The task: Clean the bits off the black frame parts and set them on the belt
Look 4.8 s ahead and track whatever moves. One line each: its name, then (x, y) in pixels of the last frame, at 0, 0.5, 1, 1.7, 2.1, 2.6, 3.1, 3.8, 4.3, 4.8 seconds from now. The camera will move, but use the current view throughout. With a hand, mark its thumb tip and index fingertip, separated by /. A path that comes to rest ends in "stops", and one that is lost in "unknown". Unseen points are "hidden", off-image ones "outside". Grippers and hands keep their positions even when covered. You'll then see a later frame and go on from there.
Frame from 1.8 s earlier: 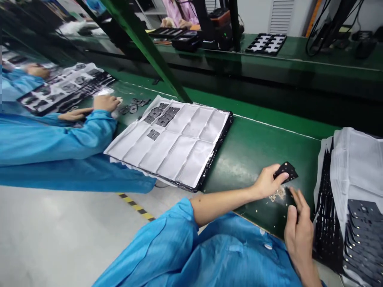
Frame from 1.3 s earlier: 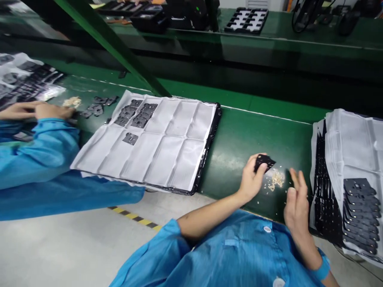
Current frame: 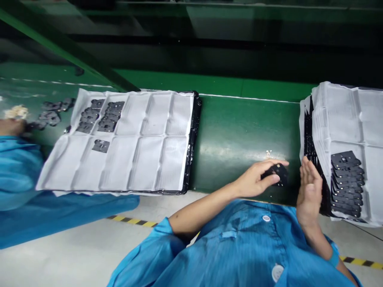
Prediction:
black plastic frame part: (276, 174) (268, 156) (256, 146) (250, 146) (248, 146) (251, 144) (252, 143) (267, 154) (268, 152) (270, 154)
black plastic frame part: (276, 175) (268, 157) (257, 148) (250, 146) (247, 145) (250, 145) (247, 145) (251, 140) stops
left hand: (280, 174)/(287, 166) (272, 155)/(275, 147) (261, 146)/(262, 143) (250, 148)/(251, 151) (248, 145)/(248, 149) (246, 138)/(242, 150) (246, 131)/(244, 144) (262, 158)/(261, 163) stops
right hand: (307, 182)/(308, 160) (295, 173)/(299, 154) (280, 161)/(291, 143) (284, 166)/(280, 155) (277, 165)/(269, 155) (254, 149)/(256, 138) (263, 144)/(264, 137) (271, 150)/(265, 151) (270, 151)/(263, 150) (271, 151)/(265, 153)

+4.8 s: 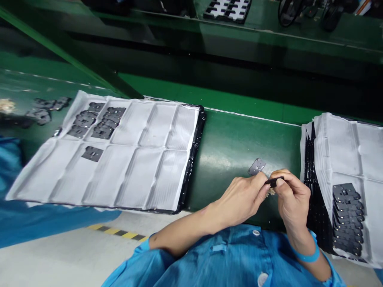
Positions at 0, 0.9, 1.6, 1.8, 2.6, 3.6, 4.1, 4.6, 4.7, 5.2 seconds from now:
black plastic frame part: (275, 182) (271, 185) (269, 187) (270, 186) (269, 186) (267, 188) stops
left hand: (267, 186)/(264, 191) (262, 184)/(261, 194) (257, 180)/(254, 192) (257, 185)/(255, 193) (264, 179)/(270, 182) (260, 177)/(266, 184) (263, 180)/(269, 187) stops
right hand: (276, 179)/(269, 181) (278, 186)/(274, 185) (274, 190)/(269, 188) (276, 190)/(270, 187) (275, 189)/(271, 186) (274, 191)/(270, 185) (278, 190)/(271, 188) (279, 190)/(269, 189) (279, 189)/(270, 189) (277, 188)/(270, 186)

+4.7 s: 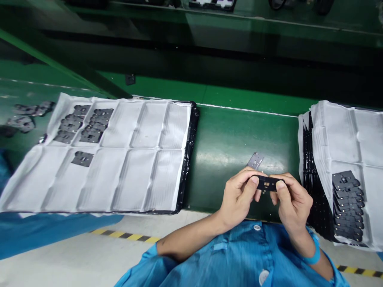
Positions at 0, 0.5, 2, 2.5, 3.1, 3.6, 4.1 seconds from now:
black plastic frame part: (267, 183) (266, 184) (313, 167) (344, 179) (343, 172) stops
black plastic frame part: (256, 161) (256, 161) hidden hidden hidden (256, 158) (271, 181)
left hand: (260, 176)/(268, 183) (260, 176)/(266, 181) (324, 157)/(321, 158) (351, 172)/(352, 169) (290, 156)/(284, 150) (257, 163)/(258, 162) (272, 183)/(272, 186)
right hand: (278, 181)/(268, 182) (276, 181)/(268, 179) (275, 193)/(267, 184) (269, 196)/(262, 193) (267, 189)/(260, 188) (272, 183)/(267, 177) (293, 183)/(281, 184)

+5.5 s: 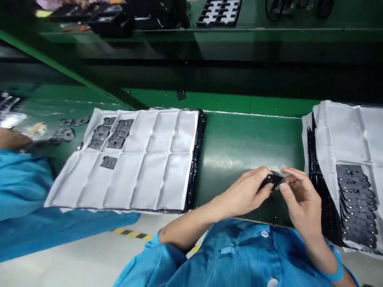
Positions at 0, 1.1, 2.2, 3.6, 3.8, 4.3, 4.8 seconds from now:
left hand: (275, 187)/(276, 187) (274, 191)/(267, 196) (262, 178)/(267, 190) (266, 191)/(270, 190) (260, 183)/(267, 180) (266, 176)/(272, 177) (265, 175)/(270, 179)
right hand: (279, 183)/(278, 175) (283, 182)/(275, 186) (279, 188)/(272, 186) (285, 184)/(279, 182) (286, 183)/(281, 180) (280, 185)/(275, 183) (279, 186)/(274, 186)

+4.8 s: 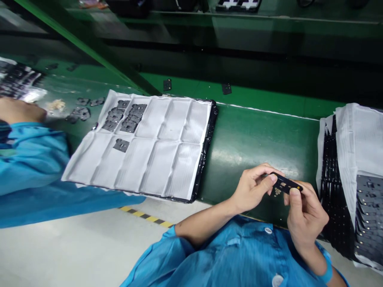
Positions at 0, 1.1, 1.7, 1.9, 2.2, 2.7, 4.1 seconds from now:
black plastic frame part: (285, 184) (286, 192) (281, 192) (281, 192) (280, 193) (282, 195) (287, 196)
left hand: (280, 176)/(283, 181) (281, 184)/(279, 190) (279, 183)/(277, 191) (281, 187)/(279, 191) (279, 182)/(280, 191) (280, 187)/(283, 193) (285, 189)/(281, 196)

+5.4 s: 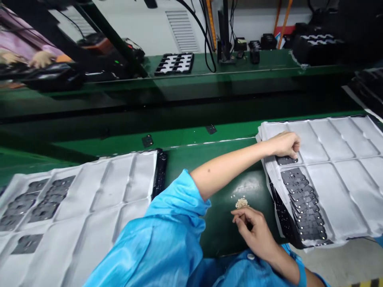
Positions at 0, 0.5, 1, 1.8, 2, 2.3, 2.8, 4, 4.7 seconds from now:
black plastic frame part: (211, 129) (211, 129) (218, 148) (235, 198) (233, 196) (234, 203) (238, 204) (240, 206) (237, 203)
left hand: (295, 158)/(295, 153) (250, 117)/(249, 118) (222, 126)/(218, 121) (223, 208)/(224, 186) (226, 205)/(227, 200) (228, 212)/(224, 216) (227, 211)/(225, 219) (229, 211)/(227, 217) (220, 206)/(221, 215)
right hand: (237, 218)/(229, 217) (236, 216)/(230, 216) (237, 211)/(232, 208) (237, 201)/(240, 191) (234, 200)/(238, 189) (234, 201)/(231, 194) (238, 202)/(233, 203) (240, 203)/(234, 205) (249, 204)/(238, 204)

